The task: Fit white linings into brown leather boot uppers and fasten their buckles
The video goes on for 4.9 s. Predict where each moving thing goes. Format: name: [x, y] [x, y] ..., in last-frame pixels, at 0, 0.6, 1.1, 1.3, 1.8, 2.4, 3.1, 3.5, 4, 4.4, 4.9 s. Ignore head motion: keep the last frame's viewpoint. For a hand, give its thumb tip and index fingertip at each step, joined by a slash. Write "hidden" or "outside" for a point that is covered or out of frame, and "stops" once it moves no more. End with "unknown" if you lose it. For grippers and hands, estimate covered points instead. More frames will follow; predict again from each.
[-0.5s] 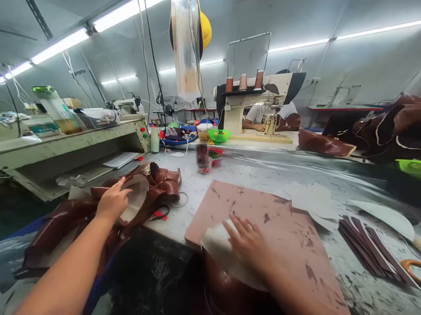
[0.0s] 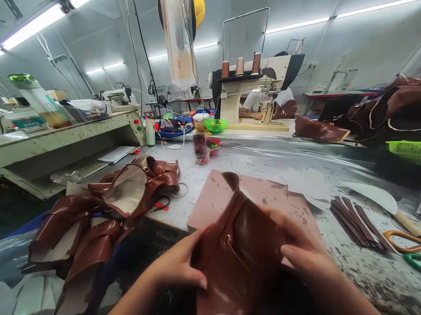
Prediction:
brown leather boot upper with white lining and buckle straps: [237, 249] [233, 213] [235, 227] [234, 229] [239, 250] [236, 252] [225, 226] [224, 222] [225, 223] [226, 229] [234, 234]
left hand: [212, 283]/[216, 227] [226, 224]/[224, 212] unknown
right hand: [271, 235]/[262, 231] [246, 235]/[240, 226] [257, 238]/[247, 241] [271, 242]/[268, 251] [326, 260]/[345, 273] outside [236, 251]/[229, 251] [238, 253]/[234, 258] [229, 273]/[224, 266] unknown

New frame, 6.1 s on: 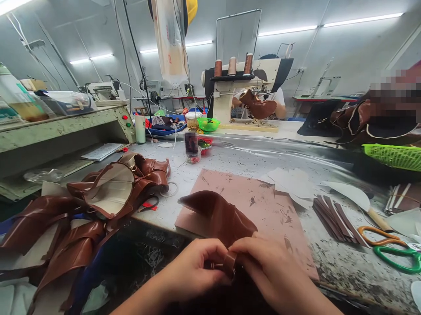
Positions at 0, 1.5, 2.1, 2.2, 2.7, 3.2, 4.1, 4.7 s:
left hand: [228, 284]/[230, 272] [238, 266]/[233, 253] [235, 272]/[235, 251] [234, 271]/[236, 253] [234, 272]/[233, 255] [234, 275]/[228, 258] [236, 277]/[230, 266] [236, 276]/[229, 265]
right hand: [240, 254]/[227, 259] [246, 266]/[240, 268] [250, 269]/[235, 253] [246, 271]/[233, 254] [249, 275]/[233, 255] [250, 275]/[246, 274] [240, 258]/[243, 266] [239, 254]/[245, 270]

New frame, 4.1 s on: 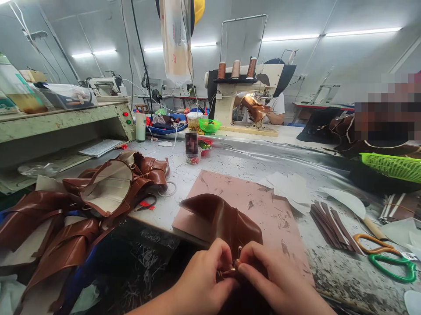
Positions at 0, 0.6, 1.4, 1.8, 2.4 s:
left hand: [234, 282]/[228, 270] [234, 280]/[227, 268] [237, 289]/[230, 266] [239, 287]/[234, 267] [238, 293]/[237, 295]
right hand: [239, 262]/[241, 271] [237, 258]/[243, 274] [239, 254]/[240, 269] [240, 248]/[240, 262] [239, 253]/[243, 268]

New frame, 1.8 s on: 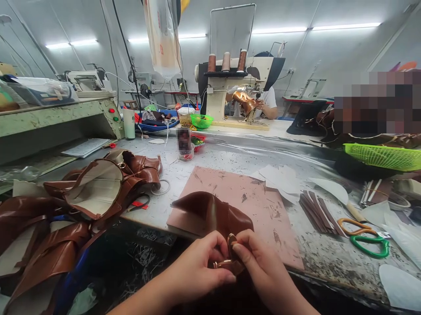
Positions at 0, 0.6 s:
left hand: [233, 279]/[228, 260] [233, 285]/[232, 287]

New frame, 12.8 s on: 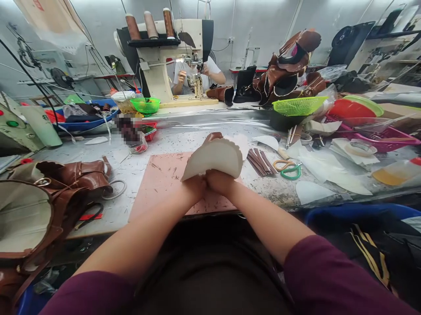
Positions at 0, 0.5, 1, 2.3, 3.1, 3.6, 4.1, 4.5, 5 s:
brown leather boot upper with white lining and buckle straps: hidden [174, 171] [161, 177] [171, 179] [150, 171] [156, 183] [178, 186] [176, 186] [183, 189]

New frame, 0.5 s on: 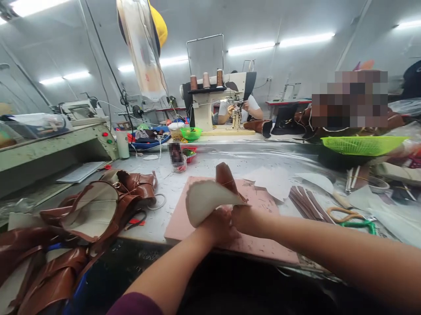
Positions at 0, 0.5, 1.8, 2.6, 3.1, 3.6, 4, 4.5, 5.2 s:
brown leather boot upper with white lining and buckle straps: [214, 192] [206, 197] [221, 203] [204, 192] [211, 204] [228, 212] [227, 212] [233, 216] [240, 218]
left hand: [238, 235]/[236, 214] [207, 189]/[216, 189] [208, 213]/[221, 202] [200, 201]/[212, 186] [186, 225]/[199, 198] [221, 222]/[225, 205] [212, 210]/[218, 200] [219, 214]/[220, 199] [220, 219]/[238, 212]
right hand: [227, 220]/[229, 219] [236, 205]/[229, 202] [241, 181]/[243, 188] [221, 217]/[223, 189] [250, 212]/[243, 166] [236, 233]/[228, 218] [232, 230]/[221, 211] [236, 232]/[224, 214] [246, 242]/[231, 226]

